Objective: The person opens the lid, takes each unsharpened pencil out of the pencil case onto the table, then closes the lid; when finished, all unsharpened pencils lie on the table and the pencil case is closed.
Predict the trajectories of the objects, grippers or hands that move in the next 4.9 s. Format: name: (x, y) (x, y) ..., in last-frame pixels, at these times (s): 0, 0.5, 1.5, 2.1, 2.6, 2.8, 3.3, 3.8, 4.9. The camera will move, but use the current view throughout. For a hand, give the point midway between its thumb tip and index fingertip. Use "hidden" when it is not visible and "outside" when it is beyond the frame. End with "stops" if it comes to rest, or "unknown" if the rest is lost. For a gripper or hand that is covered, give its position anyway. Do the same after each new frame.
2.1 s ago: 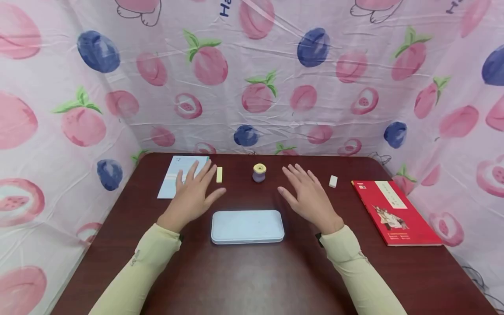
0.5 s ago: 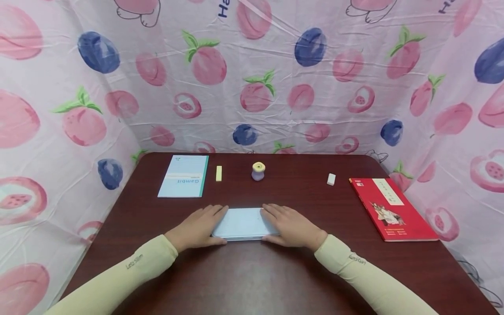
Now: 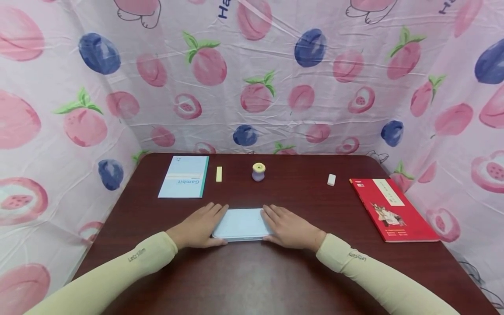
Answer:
light blue pencil case lid: (246, 223) (246, 222) (246, 217) (247, 208) (246, 201) (245, 199) stops
left hand: (233, 225) (233, 225) (229, 221) (226, 217) (224, 212) (224, 213) (225, 214) (227, 222) (228, 224)
right hand: (267, 226) (268, 224) (268, 221) (274, 206) (277, 194) (278, 191) (275, 191) (274, 199) (273, 204)

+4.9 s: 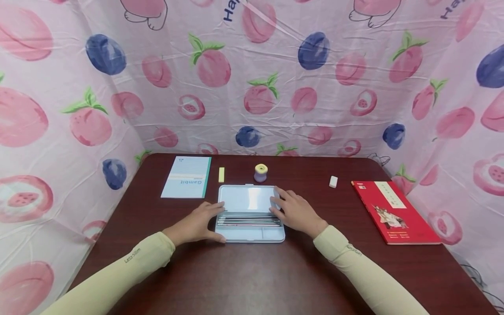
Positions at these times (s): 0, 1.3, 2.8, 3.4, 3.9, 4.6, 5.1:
red pencil: hidden (248, 221) (249, 223) (249, 223) (253, 222) (268, 220) (278, 219)
right hand: (276, 205) (282, 225) (281, 223) (282, 222) (288, 222) (303, 222) (313, 220)

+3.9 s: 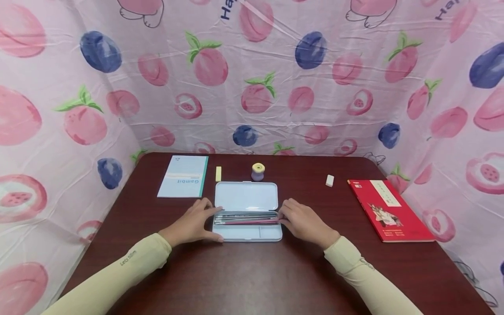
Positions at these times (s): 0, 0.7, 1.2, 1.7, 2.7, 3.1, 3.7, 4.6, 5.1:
red pencil: (250, 221) (266, 219) (276, 218) (287, 217) (305, 216) (314, 217) (315, 217) (310, 216) (326, 218)
right hand: (285, 221) (300, 220) (310, 219) (319, 220) (338, 220) (345, 220) (346, 221) (340, 221) (339, 220)

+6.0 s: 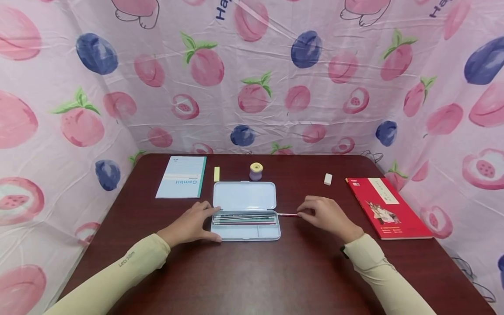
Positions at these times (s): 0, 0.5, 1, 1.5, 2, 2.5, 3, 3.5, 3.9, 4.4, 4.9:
green pencil: hidden hidden (245, 218) (244, 218) (245, 217) (244, 217) (244, 217) (244, 218) (244, 218) (250, 219) (261, 218)
right hand: (303, 215) (279, 223) (278, 222) (276, 221) (277, 221) (277, 221) (277, 221) (277, 221) (278, 220) (284, 219) (294, 220)

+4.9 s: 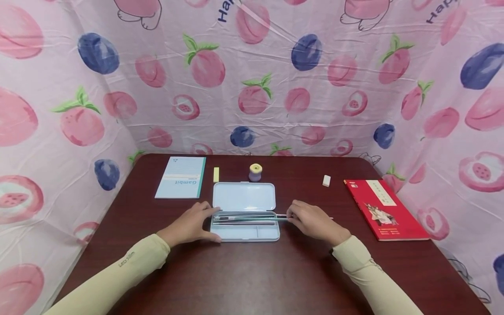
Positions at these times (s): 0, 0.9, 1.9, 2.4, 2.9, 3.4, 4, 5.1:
green pencil: (261, 219) (281, 219) (300, 221) (308, 222) (310, 227) (309, 226) (309, 226) (333, 227)
right hand: (293, 221) (315, 223) (334, 227) (340, 229) (344, 231) (340, 229) (339, 230) (280, 217)

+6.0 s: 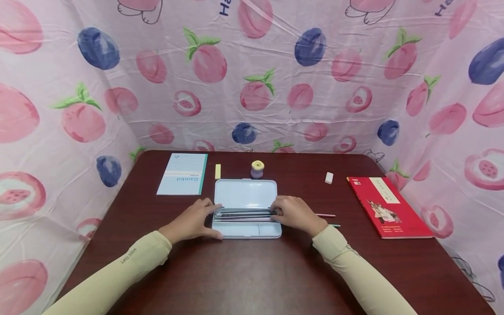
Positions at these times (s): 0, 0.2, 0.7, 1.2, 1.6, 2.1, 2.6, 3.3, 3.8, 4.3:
gray-blue pencil: (246, 211) (246, 211) (245, 211) (245, 210) (245, 210) (246, 211) (245, 211) (247, 211) (256, 212) (267, 216)
right hand: (276, 215) (276, 216) (275, 217) (275, 217) (275, 217) (275, 218) (275, 217) (280, 214) (290, 215) (301, 218)

